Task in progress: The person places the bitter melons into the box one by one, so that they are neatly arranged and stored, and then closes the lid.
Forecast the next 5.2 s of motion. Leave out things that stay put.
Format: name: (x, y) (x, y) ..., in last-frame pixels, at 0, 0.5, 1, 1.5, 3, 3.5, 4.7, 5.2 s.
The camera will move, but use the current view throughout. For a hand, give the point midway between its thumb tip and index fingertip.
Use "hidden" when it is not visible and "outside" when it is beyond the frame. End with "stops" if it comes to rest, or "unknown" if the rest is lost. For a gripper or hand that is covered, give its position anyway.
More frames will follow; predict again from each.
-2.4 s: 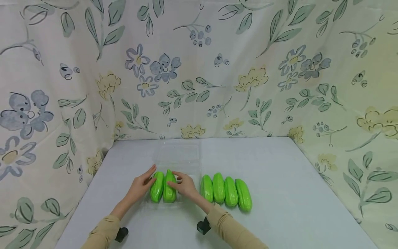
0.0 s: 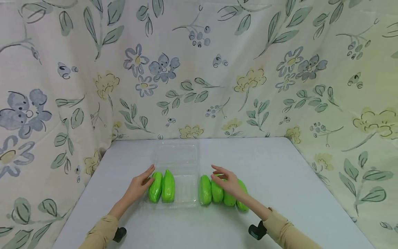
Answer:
green bitter melon: (242, 194) (242, 194) (242, 194) (242, 194) (242, 195) (242, 195) (243, 192) (242, 184)
right hand: (212, 172) (224, 173) (236, 174) (237, 182) (237, 188) (236, 188) (238, 183) (239, 175)

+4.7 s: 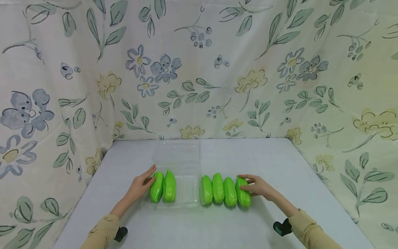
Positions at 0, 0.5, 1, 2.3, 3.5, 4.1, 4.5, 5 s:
green bitter melon: (244, 192) (243, 184) (242, 178) (232, 169) (211, 167) (200, 170) (193, 174) (187, 179)
right hand: (239, 184) (240, 176) (241, 169) (232, 160) (212, 157) (199, 161) (192, 165) (185, 169)

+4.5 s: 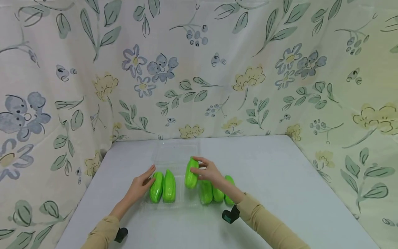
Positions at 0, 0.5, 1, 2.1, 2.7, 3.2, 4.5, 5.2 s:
green bitter melon: (192, 174) (186, 179) (183, 184) (181, 188) stops
right hand: (191, 164) (184, 169) (180, 174) (177, 180) stops

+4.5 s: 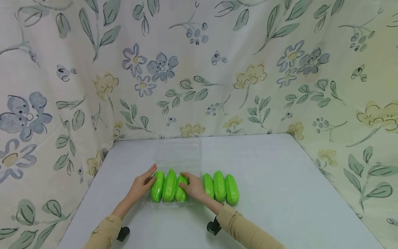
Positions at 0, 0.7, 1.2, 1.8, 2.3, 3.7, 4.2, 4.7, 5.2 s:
right hand: (179, 180) (178, 179) (180, 175) (193, 168) (208, 166) (228, 178) (227, 181) stops

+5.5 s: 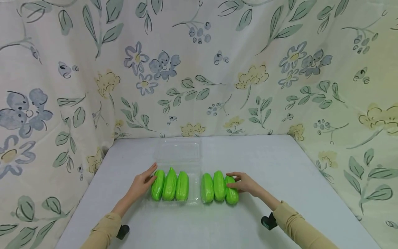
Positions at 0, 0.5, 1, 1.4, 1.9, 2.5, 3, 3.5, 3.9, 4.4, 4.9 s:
green bitter melon: (231, 190) (231, 190) (232, 190) (232, 190) (233, 184) (235, 174) (234, 171) (233, 169) (230, 168) (225, 168) (218, 170)
right hand: (227, 182) (227, 182) (227, 182) (228, 182) (230, 175) (233, 166) (233, 162) (233, 160) (231, 159) (226, 159) (218, 160)

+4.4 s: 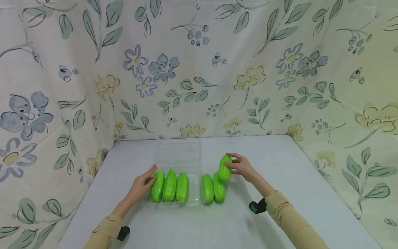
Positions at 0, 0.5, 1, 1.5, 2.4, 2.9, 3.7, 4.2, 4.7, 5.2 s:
green bitter melon: (225, 168) (217, 170) (207, 173) (196, 179) (194, 184) stops
green bitter melon: (219, 187) (219, 187) (219, 187) (219, 187) (219, 187) (221, 185) (231, 187) stops
right hand: (225, 159) (218, 160) (206, 163) (195, 171) (190, 180) (192, 179) (192, 180) (192, 179) (197, 173) (215, 167)

